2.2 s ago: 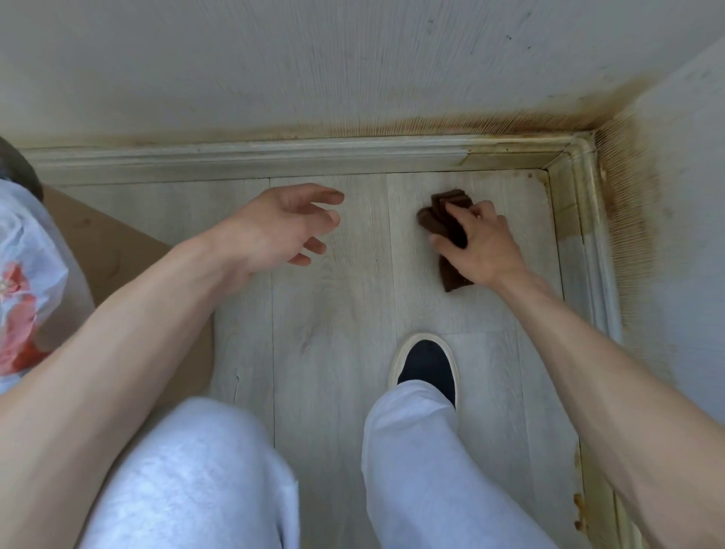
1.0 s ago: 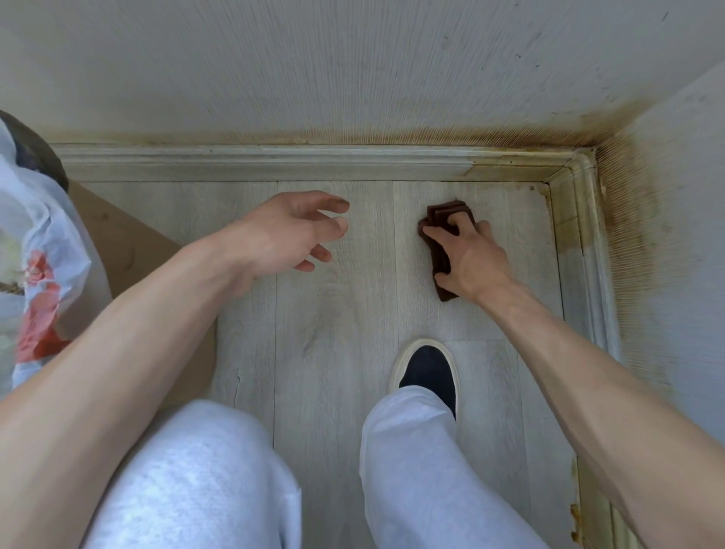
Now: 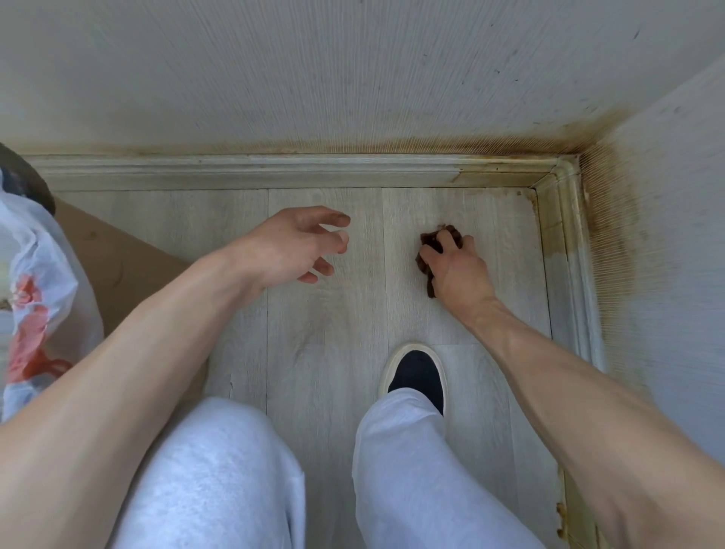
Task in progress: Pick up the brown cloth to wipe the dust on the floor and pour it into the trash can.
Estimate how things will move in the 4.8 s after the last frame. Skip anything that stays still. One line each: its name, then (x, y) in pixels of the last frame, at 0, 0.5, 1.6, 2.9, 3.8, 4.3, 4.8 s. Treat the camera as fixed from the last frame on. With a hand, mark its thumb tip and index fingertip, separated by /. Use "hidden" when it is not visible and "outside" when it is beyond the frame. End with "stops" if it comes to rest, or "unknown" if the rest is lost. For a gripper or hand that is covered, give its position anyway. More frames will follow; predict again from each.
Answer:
brown cloth: (437, 251) (415, 262) outside outside outside outside outside
left hand: (346, 232)/(354, 221) (327, 234)/(336, 220) unknown
right hand: (445, 277)/(431, 254) (419, 272)/(411, 258) unknown

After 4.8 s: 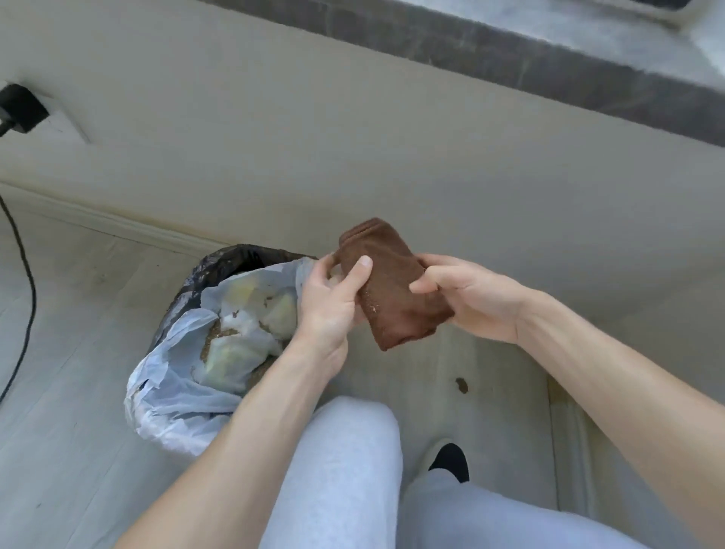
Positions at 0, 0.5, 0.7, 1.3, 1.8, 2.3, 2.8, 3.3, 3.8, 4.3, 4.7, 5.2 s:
brown cloth: (391, 283) (503, 378) (529, 429) (491, 371) (443, 373) (441, 378) (459, 381) (526, 409) (461, 385) (457, 382) (458, 380) (479, 378)
left hand: (369, 263)/(357, 255) (447, 315)/(443, 299) (446, 320)/(445, 306) (447, 321)/(447, 307) (436, 317)/(437, 303) (431, 317)/(434, 304) (435, 319)/(438, 306) (440, 320)/(444, 308) (437, 320)/(440, 307) (435, 323)/(437, 308) (430, 321)/(431, 304) (432, 315)/(433, 295)
right hand: (412, 287)/(384, 268) (507, 370)/(506, 364) (529, 425)/(537, 421) (499, 372)/(495, 366) (445, 371)/(429, 374) (437, 381)/(425, 386) (461, 378)/(445, 373) (533, 404)/(529, 390) (455, 395)/(463, 369) (455, 396)/(460, 370) (463, 386)/(460, 366) (486, 373)/(491, 367)

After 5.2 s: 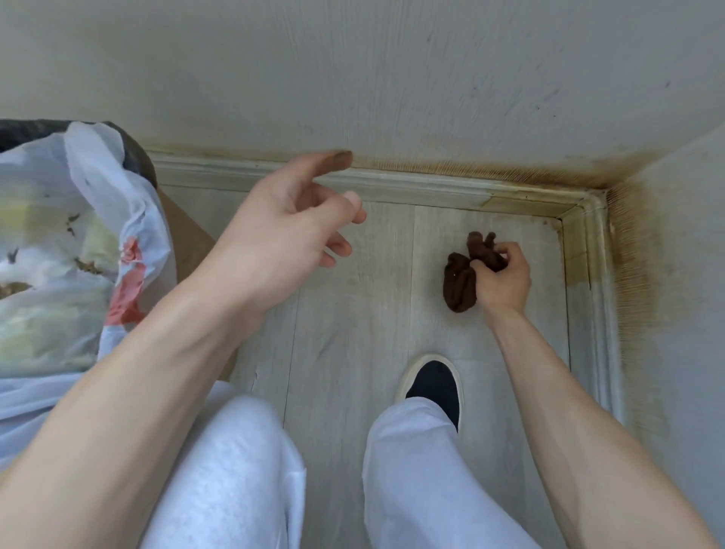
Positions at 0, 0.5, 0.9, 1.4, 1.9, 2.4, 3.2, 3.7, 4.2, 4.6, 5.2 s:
brown cloth: (468, 273) (125, 74) outside outside outside outside (31, 264) (10, 254) outside (94, 132) (430, 217)
left hand: (347, 194)/(351, 157) outside outside outside outside outside outside outside outside outside/(32, 69) (432, 191)/(419, 161)
right hand: (478, 266)/(485, 256) (79, 7)/outside outside outside outside outside (7, 233)/outside outside/(2, 222) outside (91, 106)/(136, 118) (443, 190)/(414, 202)

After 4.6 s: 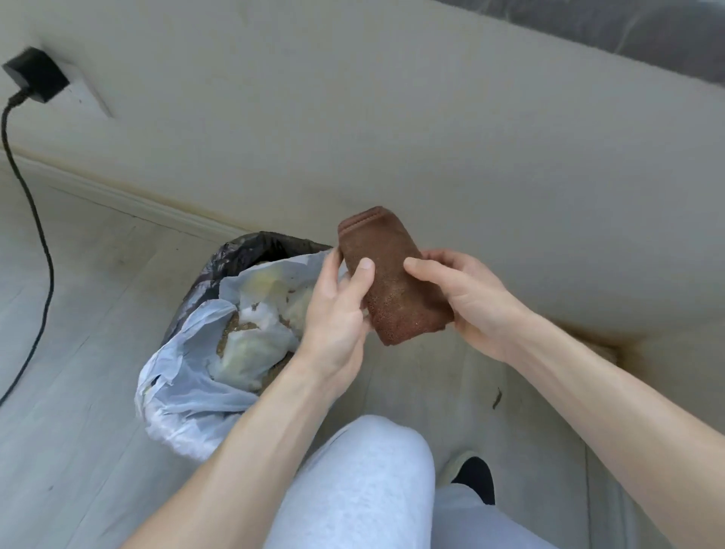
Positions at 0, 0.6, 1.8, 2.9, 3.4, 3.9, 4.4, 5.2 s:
brown cloth: (393, 276) (509, 344) (560, 408) (486, 397) (375, 389) (442, 389) (331, 289) (373, 306)
beige trash can lined with plastic bags: (240, 340) (240, 340) (240, 340) (240, 340) (240, 340) (240, 340) (240, 340) (264, 342)
left hand: (370, 261)/(372, 244) (514, 329)/(503, 307) (469, 346)/(480, 337) (472, 338)/(481, 333) (456, 323)/(463, 309) (410, 287)/(420, 262) (257, 359)/(270, 285) (329, 383)/(308, 377)
right hand: (404, 270)/(405, 271) (522, 331)/(496, 331) (566, 409)/(562, 401) (488, 417)/(489, 390) (384, 393)/(379, 374) (451, 392)/(437, 368) (333, 280)/(320, 278) (389, 304)/(372, 292)

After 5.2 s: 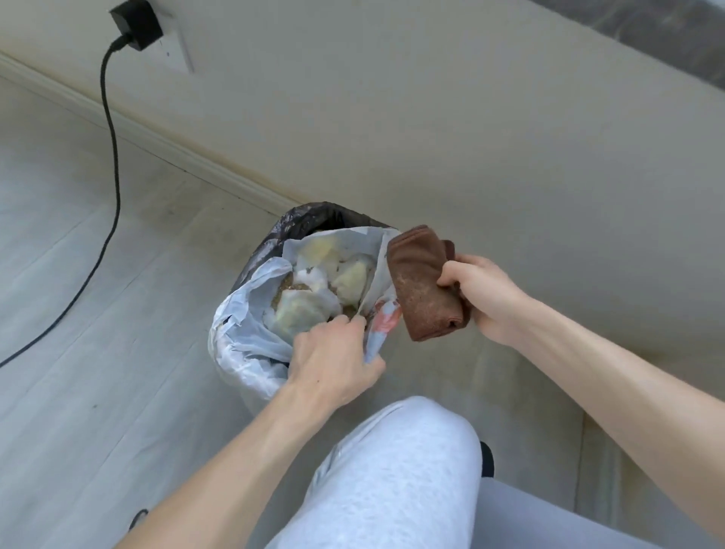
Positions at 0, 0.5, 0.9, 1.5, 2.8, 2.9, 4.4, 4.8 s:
brown cloth: (426, 284) (401, 271) (379, 293) (392, 325) (309, 260) (320, 275) (400, 372) (368, 375)
beige trash can lined with plastic bags: (306, 306) (233, 272) (114, 263) (133, 290) stops
left hand: (378, 347)/(359, 339) (270, 283)/(258, 292) (172, 294)/(160, 300) (267, 365)/(258, 330) (260, 383)/(240, 340) (260, 382)/(240, 340) (260, 387)/(241, 346) (321, 332)/(317, 297)
right hand: (442, 284)/(426, 271) (419, 271)/(411, 260) (392, 294)/(379, 273) (384, 315)/(388, 313) (322, 261)/(304, 253) (334, 285)/(317, 276) (373, 378)/(391, 355) (372, 364)/(362, 355)

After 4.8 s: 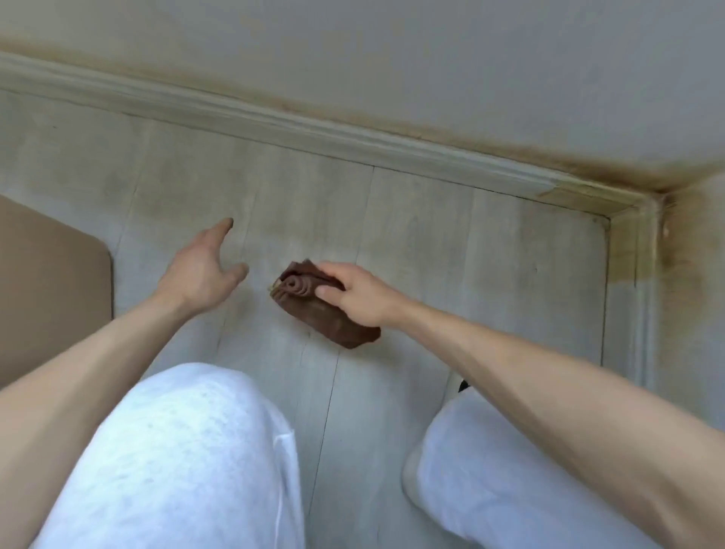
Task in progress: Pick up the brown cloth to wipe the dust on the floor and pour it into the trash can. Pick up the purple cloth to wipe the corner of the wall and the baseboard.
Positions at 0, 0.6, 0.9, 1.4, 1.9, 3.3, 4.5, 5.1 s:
brown cloth: (321, 304) (587, 317) (553, 279) (532, 252) (377, 247) hidden hidden hidden
left hand: (244, 267)/(226, 220) (399, 278)/(414, 259) (405, 260)/(416, 241) (413, 223)/(423, 211) (396, 158)/(405, 147) unknown
right hand: (321, 290)/(308, 282) (610, 300)/(608, 291) (569, 278)/(575, 269) (538, 256)/(541, 237) (379, 228)/(372, 224) unknown

